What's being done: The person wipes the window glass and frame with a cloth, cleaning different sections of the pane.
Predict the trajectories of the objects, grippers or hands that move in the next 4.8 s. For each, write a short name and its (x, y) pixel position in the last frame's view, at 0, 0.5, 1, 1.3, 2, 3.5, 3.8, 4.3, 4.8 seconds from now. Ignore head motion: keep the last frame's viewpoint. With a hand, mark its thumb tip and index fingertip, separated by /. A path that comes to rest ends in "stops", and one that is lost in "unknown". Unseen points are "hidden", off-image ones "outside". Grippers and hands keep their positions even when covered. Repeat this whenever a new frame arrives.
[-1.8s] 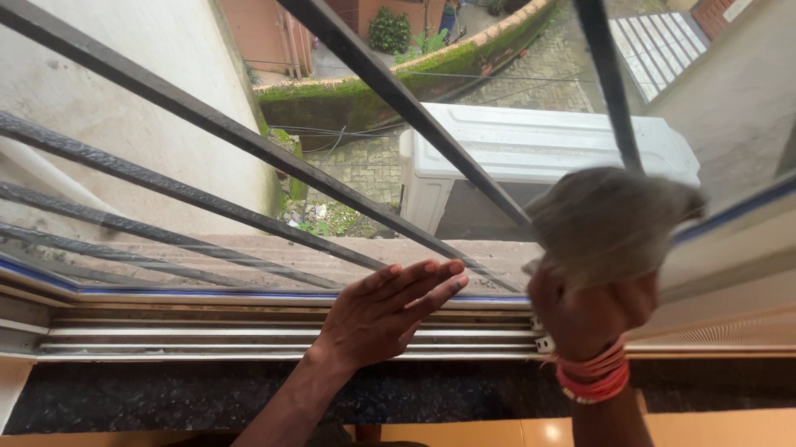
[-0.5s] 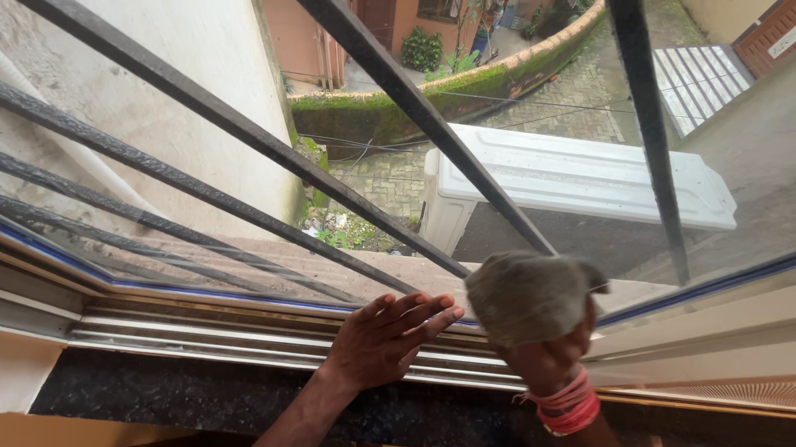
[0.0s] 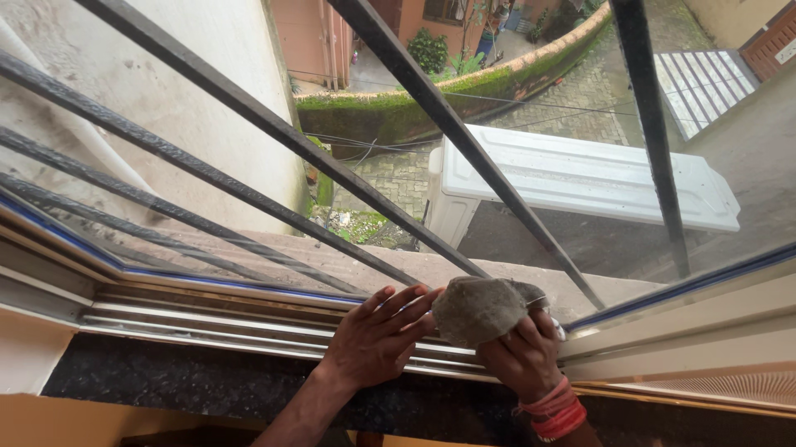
grey-green cleaning cloth: (483, 309) (580, 260) (474, 302) (482, 296) (421, 302) (379, 309) (394, 296) (521, 221) (376, 300)
left hand: (414, 331)/(441, 310) (365, 314)/(390, 287) (365, 316)/(389, 289) (359, 321)/(383, 287) (340, 306)/(359, 281) (314, 313)/(312, 285) (311, 313)/(318, 277) (288, 307)/(291, 284) (285, 310)/(296, 281)
right hand: (477, 331)/(475, 323) (546, 275)/(538, 265) (443, 322)/(450, 309) (469, 321)/(472, 311) (415, 318)/(412, 312) (383, 332)/(369, 320) (393, 326)/(381, 312) (475, 262)/(458, 236) (370, 320)/(364, 313)

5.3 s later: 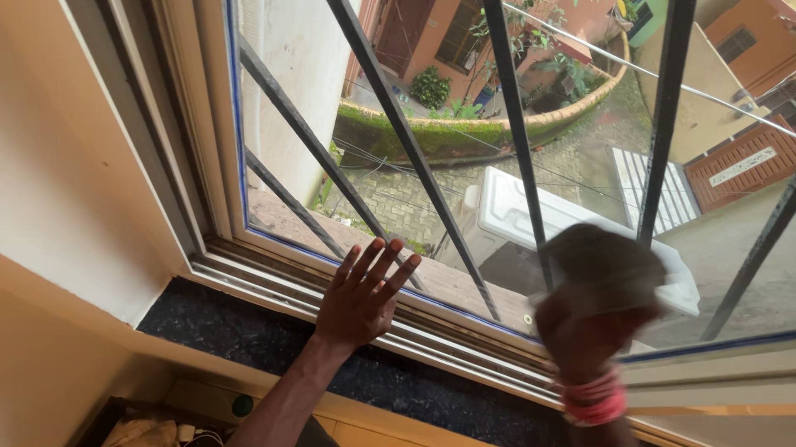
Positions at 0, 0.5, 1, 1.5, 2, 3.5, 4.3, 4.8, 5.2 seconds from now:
grey-green cleaning cloth: (603, 268) (651, 219) (478, 273) (629, 248) (589, 230) (531, 241) (708, 183) (493, 249) (428, 280)
left hand: (389, 282)/(416, 260) (388, 279)/(415, 259) (389, 280)/(417, 256) (387, 278)/(414, 258) (389, 278)/(418, 256) (386, 278)/(406, 251) (381, 280)/(396, 250) stops
right hand: (577, 284)/(595, 256) (602, 262)/(598, 218) (472, 298)/(459, 282) (587, 268)/(592, 238) (560, 255)/(549, 232) (512, 261)/(501, 241) (642, 230)/(660, 176) (480, 263)/(469, 251) (432, 307)/(423, 296)

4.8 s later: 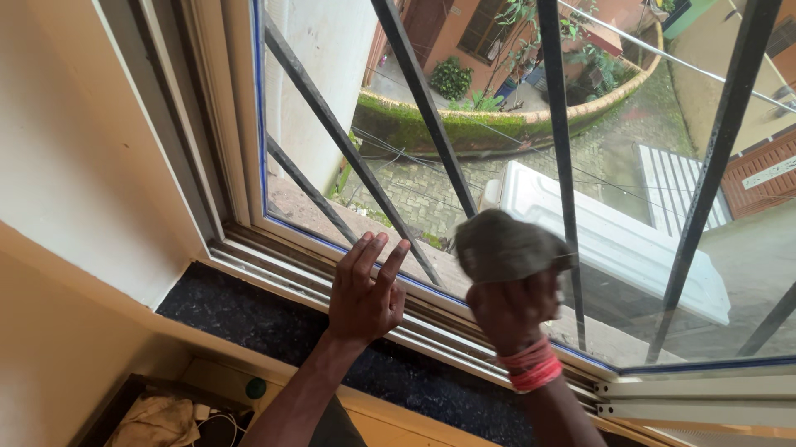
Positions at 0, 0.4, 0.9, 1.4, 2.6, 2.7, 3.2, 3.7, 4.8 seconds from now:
grey-green cleaning cloth: (507, 248) (437, 277) (710, 146) (442, 252) (453, 230) (424, 249) (569, 198) (576, 173) (650, 107)
left hand: (388, 273)/(406, 243) (387, 275)/(402, 245) (375, 267)/(370, 238) (370, 267)/(366, 233) (366, 270)/(359, 235) (367, 272)/(359, 235) (364, 277)/(350, 240) (367, 268)/(349, 234) (357, 265)/(329, 232)
right hand: (492, 262)/(482, 248) (439, 305)/(430, 293) (652, 224)/(679, 134) (443, 278)/(429, 260) (450, 262)/(434, 235) (418, 271)/(407, 252) (513, 260)/(501, 226) (544, 229)/(531, 178) (631, 193)/(637, 117)

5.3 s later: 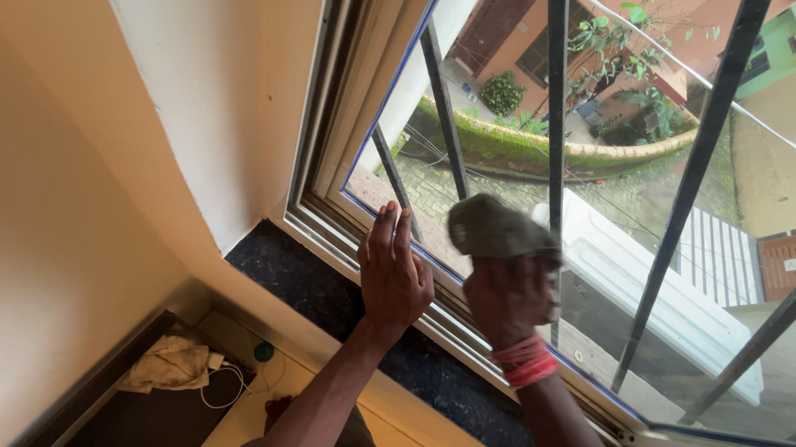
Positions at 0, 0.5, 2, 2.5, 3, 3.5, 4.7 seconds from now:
grey-green cleaning cloth: (500, 231) (510, 223) (773, 80) (568, 158) (420, 213) (694, 5) outside
left hand: (412, 251)/(402, 212) (408, 253)/(401, 212) (399, 252)/(387, 212) (401, 253)/(390, 213) (409, 251)/(387, 215) (392, 242)/(386, 196) (388, 240)/(382, 196)
right hand: (487, 263)/(479, 236) (499, 265)/(495, 233) (652, 218)/(672, 138) (545, 214)/(533, 169) (412, 256)/(401, 224) (649, 136)/(655, 32) (677, 129)/(710, 36)

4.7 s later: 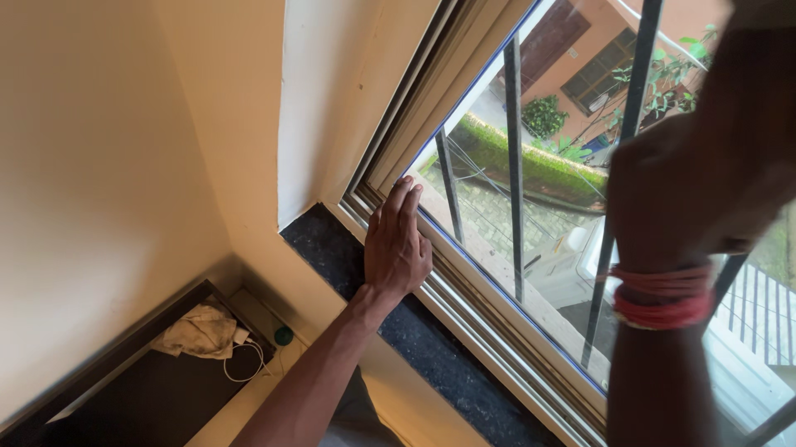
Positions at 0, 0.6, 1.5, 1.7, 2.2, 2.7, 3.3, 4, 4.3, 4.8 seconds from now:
grey-green cleaning cloth: (761, 17) (454, 174) (461, 232) (470, 254) (760, 281) (565, 302) outside (585, 349) (606, 354) (793, 401)
left hand: (415, 228)/(415, 184) (412, 229)/(399, 186) (418, 223)/(409, 186) (409, 224)/(410, 186) (481, 270)/(502, 251) (491, 304)/(516, 284) (486, 302)/(515, 284) (534, 332)/(562, 320) (532, 332)/(565, 320) (524, 327)/(563, 321)
right hand: (707, 138)/(744, 51) (438, 213)/(439, 179) (449, 264)/(445, 240) (457, 288)/(452, 262) (699, 313)/(702, 270) (545, 319)/(541, 307) (761, 366)/(765, 336) (575, 372)/(574, 361) (598, 380)/(599, 367) (757, 391)/(765, 382)

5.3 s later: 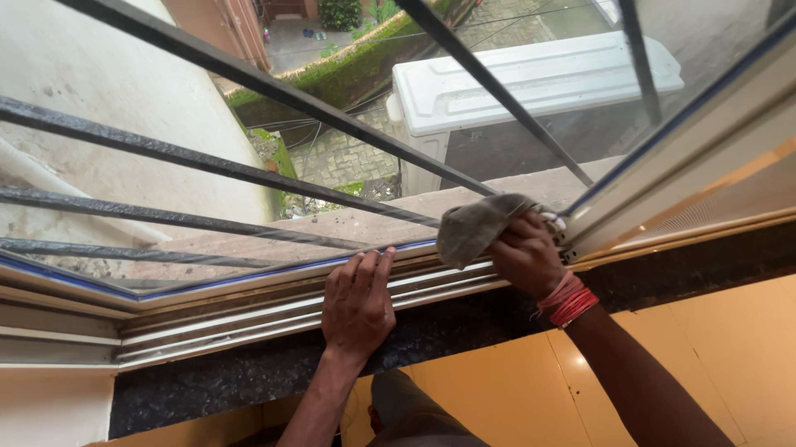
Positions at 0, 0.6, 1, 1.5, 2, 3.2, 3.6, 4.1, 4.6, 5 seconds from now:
grey-green cleaning cloth: (483, 226) (581, 124) (534, 207) (697, 133) (627, 147) outside outside outside outside hidden
left hand: (379, 281)/(389, 251) (477, 217)/(508, 171) (475, 207)/(499, 161) (477, 190)/(488, 142) (454, 160)/(448, 103) (474, 100)/(473, 14) (472, 108)/(465, 25) (420, 36)/outside (407, 44)/outside outside
right hand: (490, 240)/(482, 237) (564, 170)/(560, 144) (525, 219)/(533, 201) (648, 167)/(673, 128) (583, 172)/(599, 141) (643, 40)/outside (624, 77)/(625, 8) outside outside unknown

